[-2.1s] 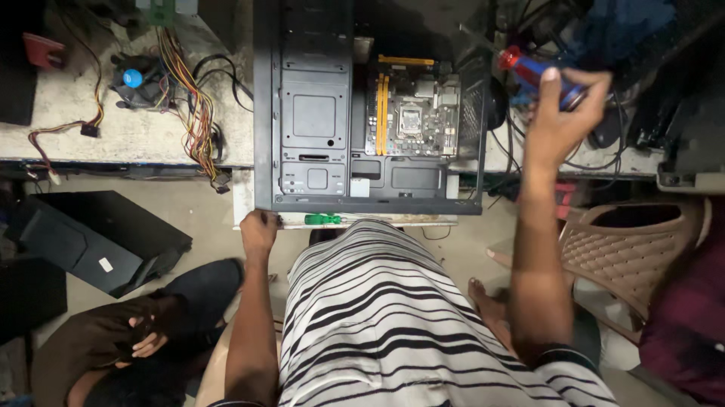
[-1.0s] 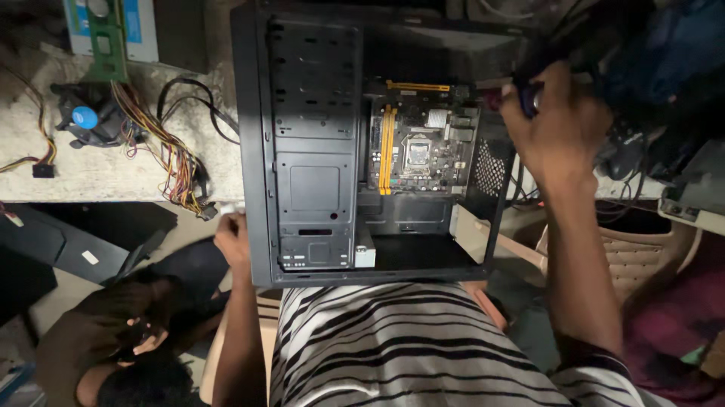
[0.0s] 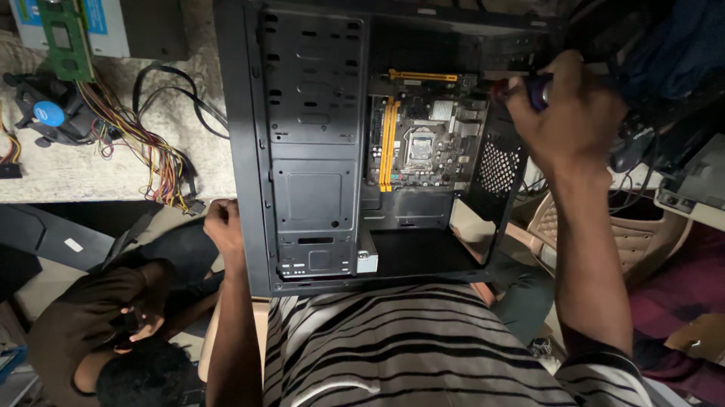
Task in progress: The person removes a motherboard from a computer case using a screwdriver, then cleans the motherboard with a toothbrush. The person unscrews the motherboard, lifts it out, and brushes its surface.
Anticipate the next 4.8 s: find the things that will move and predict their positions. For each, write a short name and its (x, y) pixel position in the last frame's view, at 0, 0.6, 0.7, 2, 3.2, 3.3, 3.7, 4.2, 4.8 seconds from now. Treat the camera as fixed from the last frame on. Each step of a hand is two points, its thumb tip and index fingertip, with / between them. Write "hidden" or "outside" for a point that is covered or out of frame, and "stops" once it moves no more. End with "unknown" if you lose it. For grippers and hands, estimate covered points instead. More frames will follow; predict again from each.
screwdriver with blue and red handle: (517, 89) (517, 90) (516, 91) (531, 73) (527, 57) (526, 56) (528, 50) stops
motherboard with yellow slots: (425, 133) (425, 133) (425, 133) (425, 133) (437, 112) stops
left hand: (230, 200)/(232, 208) (230, 202)/(233, 211) (230, 202)/(234, 210) (185, 211)/(200, 218) (449, 100)/(392, 59) (451, 98)/(394, 61) (451, 98)/(395, 64) (449, 104)/(393, 62) (447, 104)/(395, 61)
right hand: (528, 87)/(548, 82) (525, 83)/(547, 84) (525, 85)/(548, 84) (522, 74)/(569, 39) unknown

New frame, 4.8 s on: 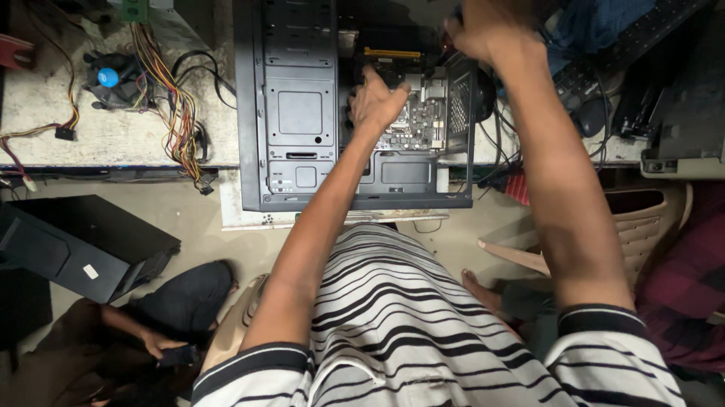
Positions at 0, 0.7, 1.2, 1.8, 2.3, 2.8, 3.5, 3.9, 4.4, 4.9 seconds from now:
right hand: (447, 26)/(471, 9) (451, 33)/(467, 9) (443, 16)/(473, 10) (440, 20)/(477, 7) (451, 30)/outside (450, 30)/outside (450, 28)/outside (438, 24)/outside (447, 34)/(471, 4) (449, 35)/(464, 4)

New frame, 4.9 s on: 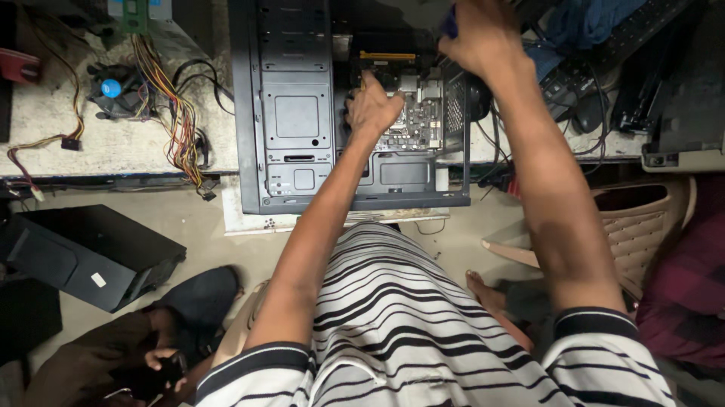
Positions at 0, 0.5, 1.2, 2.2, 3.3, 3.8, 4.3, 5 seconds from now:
left hand: (403, 96)/(362, 71) (402, 96)/(361, 70) (402, 99)/(361, 70) (400, 98)/(360, 70) (401, 100)/(360, 71) (397, 102)/(360, 73) (369, 98)/(365, 72) (375, 100)/(360, 74)

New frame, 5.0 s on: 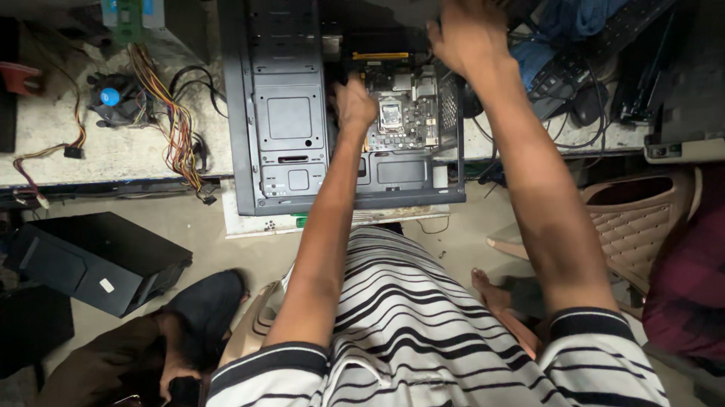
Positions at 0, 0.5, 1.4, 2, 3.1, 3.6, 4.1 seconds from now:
screwdriver with blue and red handle: (437, 34) (437, 27) (436, 25) (457, 26) (454, 24) (446, 29) (445, 33)
left hand: (371, 96)/(355, 70) (379, 93)/(352, 68) (380, 91)/(347, 67) (382, 81)/(374, 66) (392, 117)/(376, 83) (434, 129)/(429, 99) (445, 150)/(437, 110)
right hand: (431, 24)/(449, 4) (428, 33)/(443, 1) (430, 28)/outside (471, 9)/outside (459, 22)/outside (446, 36)/(461, 6) (445, 44)/(456, 13)

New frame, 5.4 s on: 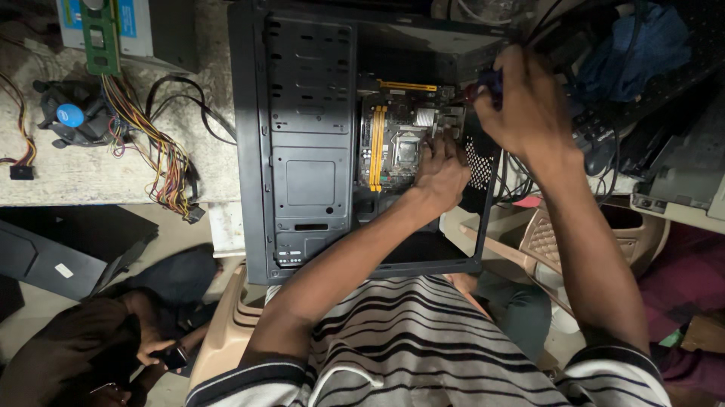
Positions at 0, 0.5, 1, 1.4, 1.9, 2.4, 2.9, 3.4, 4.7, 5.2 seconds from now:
left hand: (451, 185)/(450, 143) (452, 188)/(450, 143) (451, 192)/(450, 145) (453, 188)/(451, 145) (456, 94)/(459, 81) (468, 97)/(470, 91) (463, 96)/(468, 92) (470, 104)/(475, 86) (469, 95)/(484, 68) (466, 98)/(471, 88)
right hand: (485, 95)/(504, 63) (484, 96)/(504, 64) (484, 97)/(502, 69) (482, 94)/(506, 70) (482, 81)/(507, 63) (486, 61)/(520, 60) (485, 64)/(518, 48) (485, 87)/(503, 57) (472, 99)/(511, 49) (486, 101)/(497, 71)

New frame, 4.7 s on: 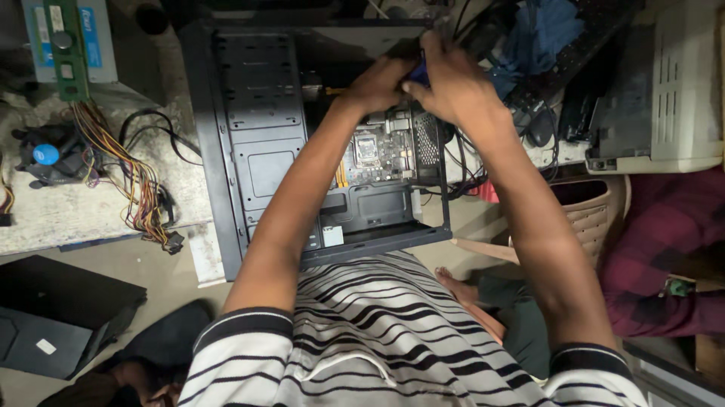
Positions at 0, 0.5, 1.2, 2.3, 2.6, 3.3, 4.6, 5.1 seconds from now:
left hand: (411, 91)/(418, 67) (409, 95)/(412, 86) (407, 99)/(405, 86) (412, 95)/(402, 89) (414, 97)/(410, 87) (415, 96)/(404, 84) (413, 93)/(406, 83) (414, 99)/(408, 77)
right hand: (409, 88)/(429, 41) (420, 87)/(422, 60) (417, 86)/(423, 52) (417, 83)/(423, 50) (409, 71)/(434, 40) (414, 81)/(422, 50) (420, 81)/(422, 40) (413, 80)/(420, 38)

